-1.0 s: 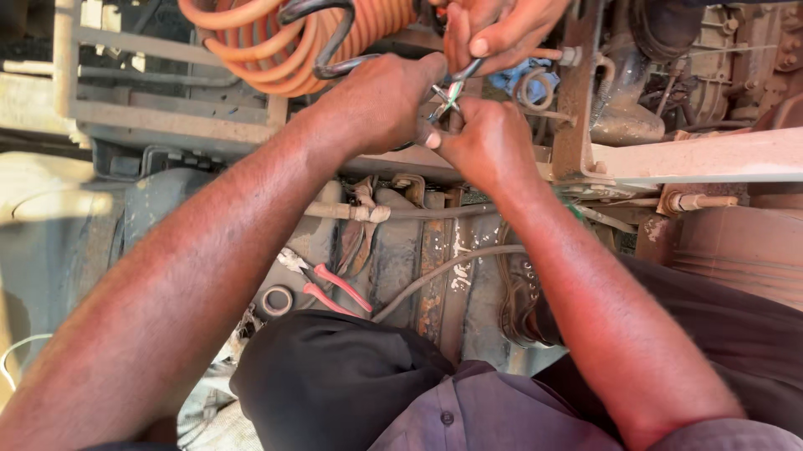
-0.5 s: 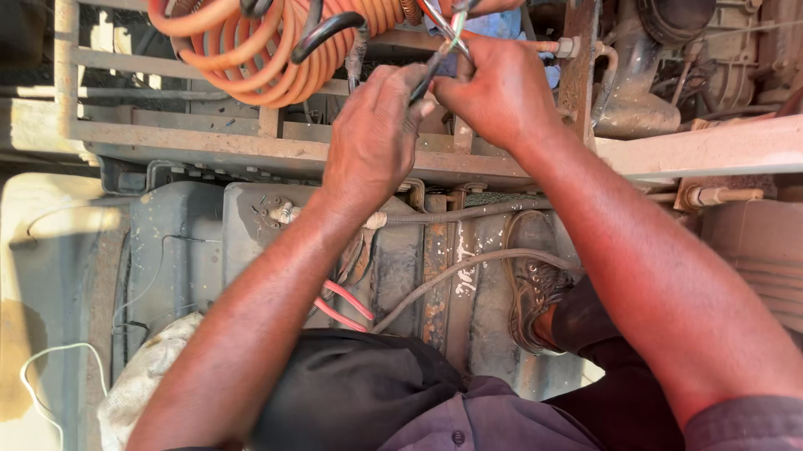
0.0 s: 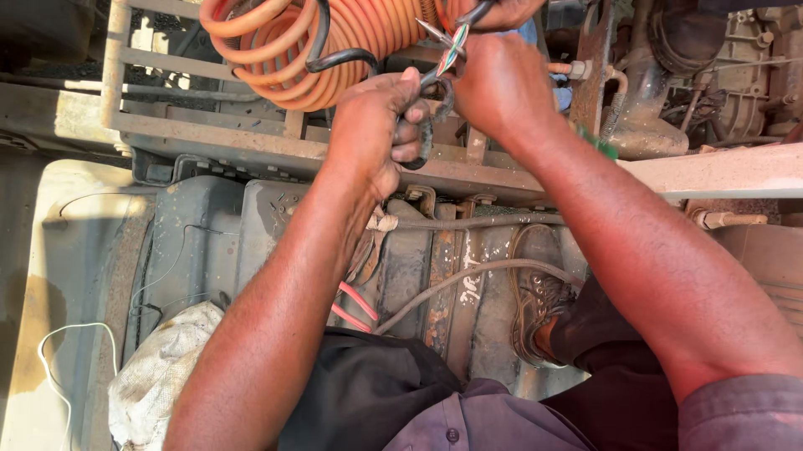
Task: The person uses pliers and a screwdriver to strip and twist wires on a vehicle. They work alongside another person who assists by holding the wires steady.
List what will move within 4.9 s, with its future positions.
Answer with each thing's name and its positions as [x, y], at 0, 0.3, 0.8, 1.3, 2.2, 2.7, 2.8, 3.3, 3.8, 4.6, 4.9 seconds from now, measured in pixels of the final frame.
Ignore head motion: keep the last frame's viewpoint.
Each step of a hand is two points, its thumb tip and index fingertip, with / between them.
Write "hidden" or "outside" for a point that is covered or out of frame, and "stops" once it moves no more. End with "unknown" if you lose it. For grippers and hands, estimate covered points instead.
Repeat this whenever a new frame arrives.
screwdriver with yellow shaft and green handle: [444, 39] [442, 60] [434, 71] [438, 79] [593, 189] [513, 27] [498, 29] outside outside [499, 3] outside
black coiled cable with exposed wires: [449, 56] [454, 65] [450, 68] [445, 64] [429, 56] [446, 60] [445, 54] [449, 49] [459, 49] [445, 35] [449, 37]
left hand: [409, 74]/[412, 92] [400, 62]/[408, 79] [419, 78]/[425, 74] [408, 79]/[402, 51] [413, 67]/[442, 71] [453, 89]/[447, 69] [453, 87]/[445, 67] [457, 85]/[440, 56] [456, 87]/[448, 63] [443, 54]/[441, 32] [446, 46]/[446, 43]
right hand: [454, 69]/[460, 63] [446, 105]/[460, 94] [455, 117]/[459, 94] [449, 105]/[461, 99] [506, 125]/[530, 153] [524, 47]/[539, 38] [506, 46]/[519, 37] [511, 10]/outside outside [518, 13]/outside [511, 28]/[512, 15]

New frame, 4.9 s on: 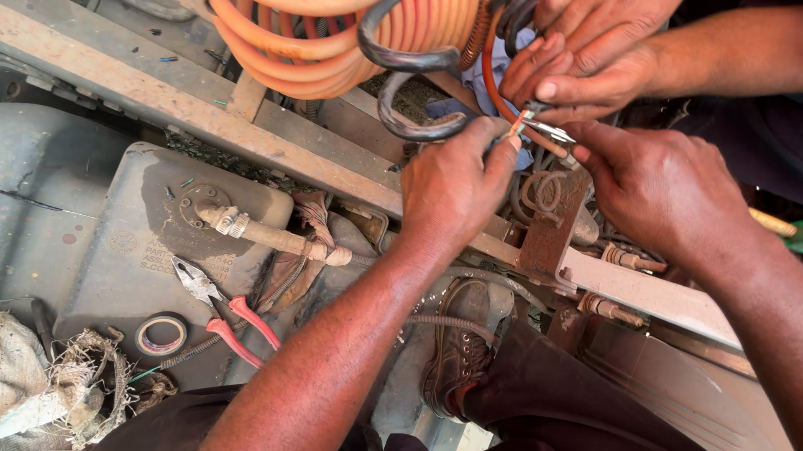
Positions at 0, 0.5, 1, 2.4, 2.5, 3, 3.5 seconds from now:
screwdriver with yellow shaft and green handle: [765, 220] [764, 197] [752, 164] [686, 183] [693, 224] [733, 63] [739, 125]
left hand: [516, 138]/[503, 126] [513, 137]/[499, 128] [513, 141]/[497, 134] [506, 155]/[489, 155] [509, 154]/[489, 153] [514, 156]/[498, 152] [516, 152]/[501, 128]
right hand: [578, 154]/[573, 136] [589, 158]/[564, 131] [590, 158]/[583, 127] [547, 150]/[550, 153] [537, 148]/[536, 144] [574, 117]/[582, 106] [552, 111]/[578, 100]

